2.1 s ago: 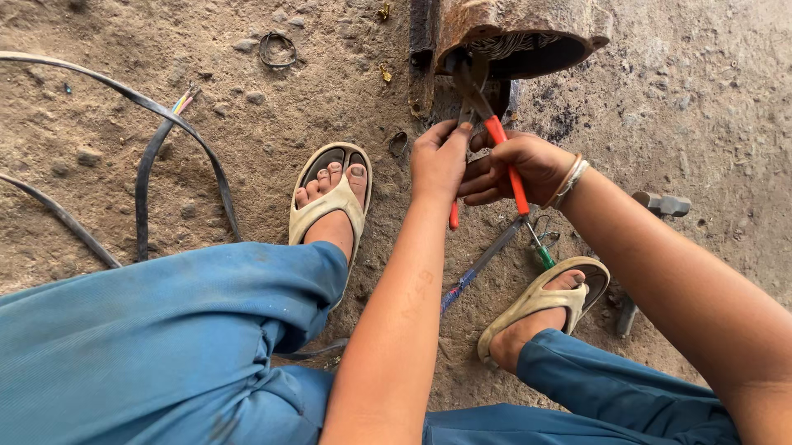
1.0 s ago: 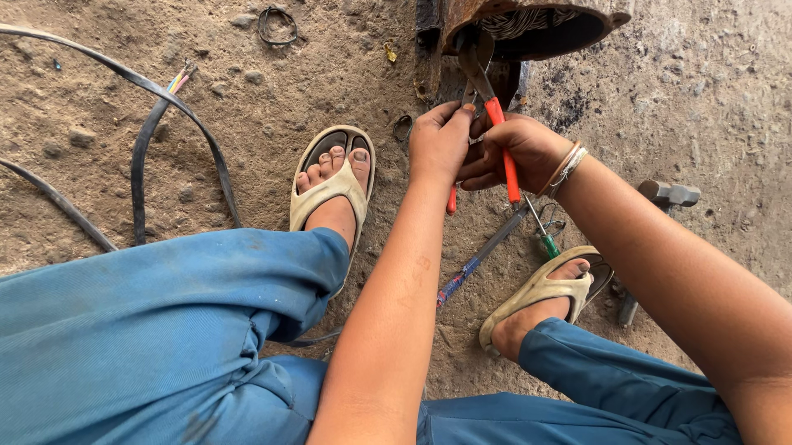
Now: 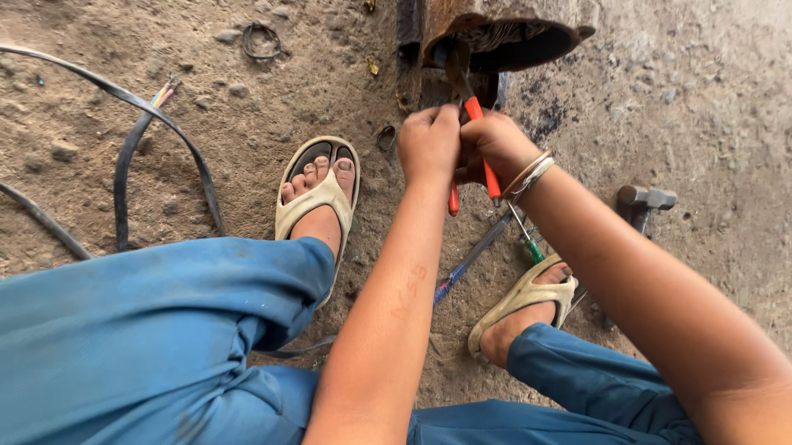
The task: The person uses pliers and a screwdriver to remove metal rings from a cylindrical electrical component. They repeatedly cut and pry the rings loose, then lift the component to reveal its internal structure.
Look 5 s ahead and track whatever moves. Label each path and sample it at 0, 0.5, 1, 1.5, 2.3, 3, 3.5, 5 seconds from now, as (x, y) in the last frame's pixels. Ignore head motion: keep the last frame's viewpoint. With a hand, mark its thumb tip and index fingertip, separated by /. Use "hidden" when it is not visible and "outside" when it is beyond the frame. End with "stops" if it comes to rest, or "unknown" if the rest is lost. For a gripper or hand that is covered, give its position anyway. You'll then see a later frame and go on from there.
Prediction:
red-handled cutting pliers: (468, 114) (470, 121) (482, 144) (484, 99) (492, 91) (522, 74) (512, 101) (612, 227)
left hand: (449, 107)/(454, 114) (447, 90)/(455, 106) (447, 94)/(447, 110) (448, 85)/(470, 114) (481, 81)/(526, 76) (502, 45)/(560, 59) (512, 80)/(541, 90) (423, 20)/(417, 39)
right hand: (459, 135)/(454, 128) (466, 156)/(454, 136) (485, 174)/(476, 163) (487, 149)/(469, 132) (507, 114)/(511, 122) (548, 101)/(584, 68) (524, 134)/(524, 127) (619, 270)/(608, 249)

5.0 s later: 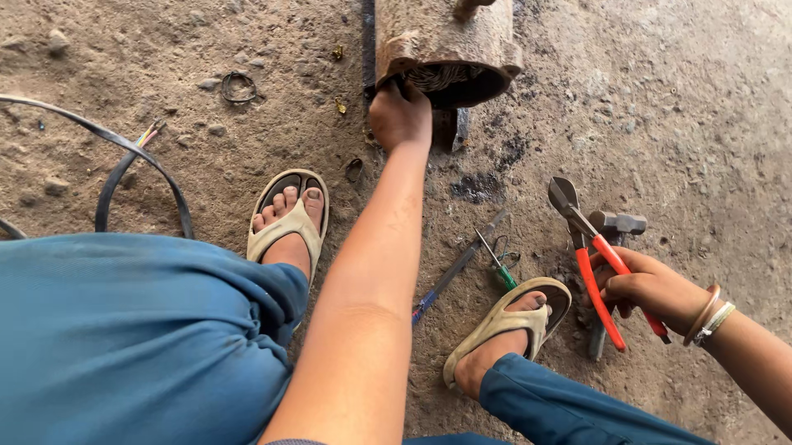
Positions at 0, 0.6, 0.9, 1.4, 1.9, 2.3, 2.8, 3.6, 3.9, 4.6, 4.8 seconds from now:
red-handled cutting pliers: (592, 247) (586, 258) (575, 261) (578, 267) (552, 240) (551, 217) (551, 230) (474, 117) (457, 99) (459, 110) (467, 107)
small dark clump of cut wire: hidden hidden (424, 188) (437, 174) stops
left hand: (406, 80)/(403, 95) (405, 196)/(387, 189) (433, 200)/(413, 186) (441, 116)/(424, 105) (504, 139)/(507, 182) (522, 208)/(550, 245) (498, 219)/(498, 244) (441, 141)/(443, 134) (414, 116)/(426, 117) (430, 117)/(427, 142) (449, 128)/(456, 151)
right hand: (602, 287)/(591, 269) (597, 289)/(582, 267) (588, 291)/(573, 274) (586, 295)/(572, 278) (567, 280)/(559, 265) (559, 267)/(553, 252) (574, 280)/(564, 263) (469, 117)/(460, 124) (442, 85)/(432, 105) (445, 101)/(440, 116) (454, 98)/(449, 117)

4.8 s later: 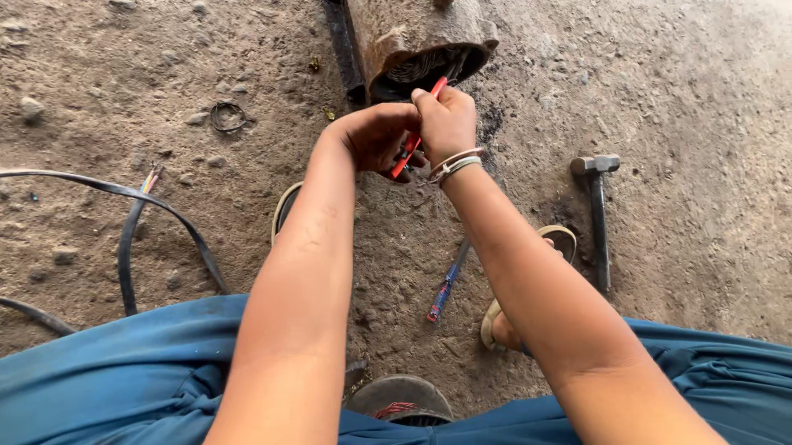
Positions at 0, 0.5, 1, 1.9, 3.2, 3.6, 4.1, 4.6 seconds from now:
red-handled cutting pliers: (433, 96) (425, 111) (464, 125) (493, 184) (621, 307) (563, 258) (565, 261) (612, 196)
thin loop of cut winding wire: hidden hidden hidden hidden (502, 174) (488, 168) (473, 160) hidden
left hand: (421, 121)/(432, 140) (421, 159)/(428, 138) (473, 186)/(456, 138) (517, 253)/(498, 209) (522, 161)/(524, 163) (495, 113)/(489, 117) (476, 124)/(478, 129) (570, 199)/(545, 229)
right hand: (419, 91)/(418, 110) (419, 104)/(435, 118) (440, 139)/(442, 140) (469, 210)/(464, 201) (634, 339)/(572, 309) (577, 281)/(525, 261) (584, 285)/(542, 273) (598, 231)/(579, 214)

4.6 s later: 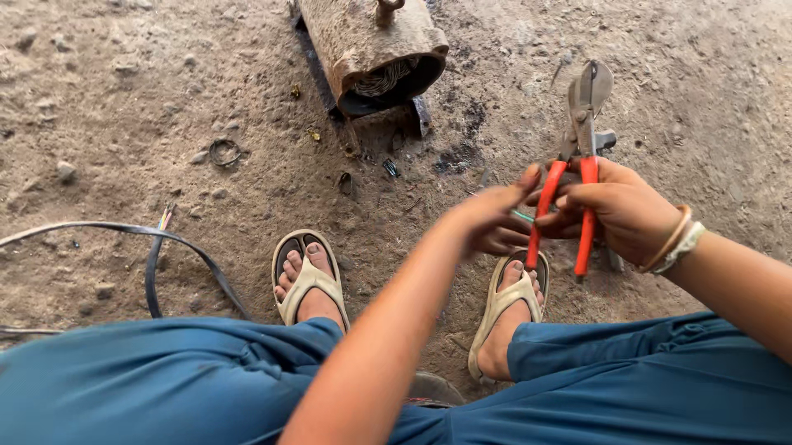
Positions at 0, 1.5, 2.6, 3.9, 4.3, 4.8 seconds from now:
red-handled cutting pliers: (574, 163) (559, 185) (408, 136) (409, 131) (407, 129) (426, 145)
left hand: (537, 173)/(532, 207) (535, 184)/(536, 230) (383, 135)/(386, 144) (390, 133)/(394, 147) (379, 127)/(373, 139) (351, 119)/(349, 142)
right hand: (566, 200)/(547, 186) (561, 233)/(553, 238) (408, 158)/(398, 150) (406, 156)/(415, 158) (386, 138)/(388, 141) (413, 153)/(418, 153)

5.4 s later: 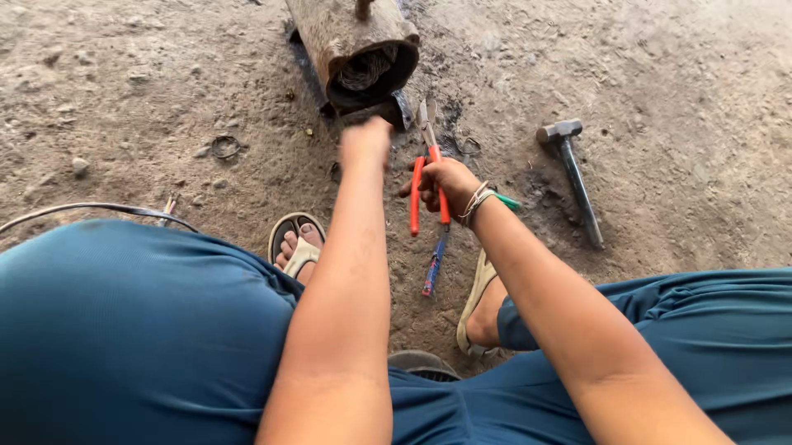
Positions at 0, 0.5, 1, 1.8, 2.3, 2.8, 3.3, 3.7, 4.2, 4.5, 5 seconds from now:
red-handled cutting pliers: (428, 161) (398, 149) (365, 125) (345, 113) (342, 119) (363, 130) (422, 147) (431, 140) (434, 113) (429, 110) (440, 106)
left hand: (381, 120)/(380, 141) (374, 145)/(353, 178) (323, 120)/(313, 145) (306, 134)/(312, 135) (279, 108)/(311, 128) (320, 128)/(330, 145) (418, 156)/(420, 158) (435, 150)/(442, 146) (432, 117)/(451, 116) (415, 98)/(447, 107) (428, 88)/(458, 97)
right hand: (423, 179)/(415, 167) (383, 174)/(370, 157) (346, 122)/(343, 123) (324, 112)/(327, 124) (322, 118)/(348, 125) (350, 131)/(347, 135) (427, 162)/(423, 152) (436, 156)/(438, 157) (430, 117)/(449, 118) (425, 107)/(449, 111) (435, 101)/(460, 106)

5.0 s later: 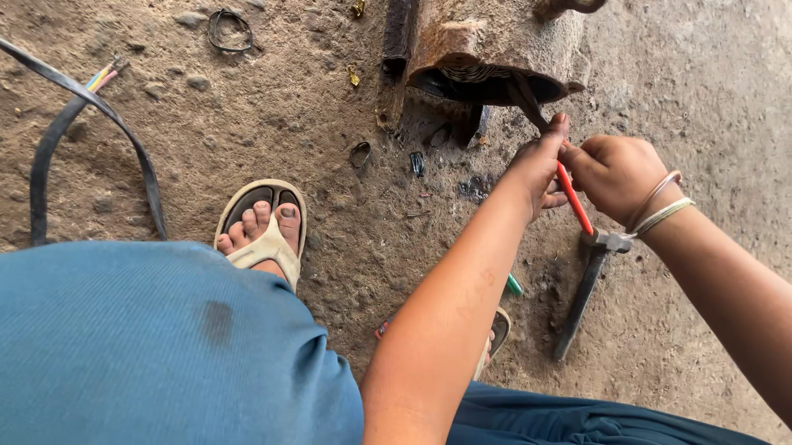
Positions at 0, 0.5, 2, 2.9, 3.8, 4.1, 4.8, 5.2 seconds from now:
red-handled cutting pliers: (554, 148) (565, 153) (444, 282) (688, 395) (596, 350) (540, 247) (511, 141) (508, 137)
left hand: (561, 117)/(573, 144) (565, 114)/(575, 155) (677, 56)/outside (730, 284)/(754, 270) (634, 145)/(596, 140) (479, 171)/(468, 204) (490, 139)/(490, 137) (490, 135)/(490, 135)
right hand: (564, 150)/(580, 173) (564, 168)/(565, 168) (445, 317)/(454, 302) outside/(655, 413) (576, 438)/(578, 417) (528, 305)/(524, 283) (489, 189)/(494, 170) (485, 180)/(489, 165)

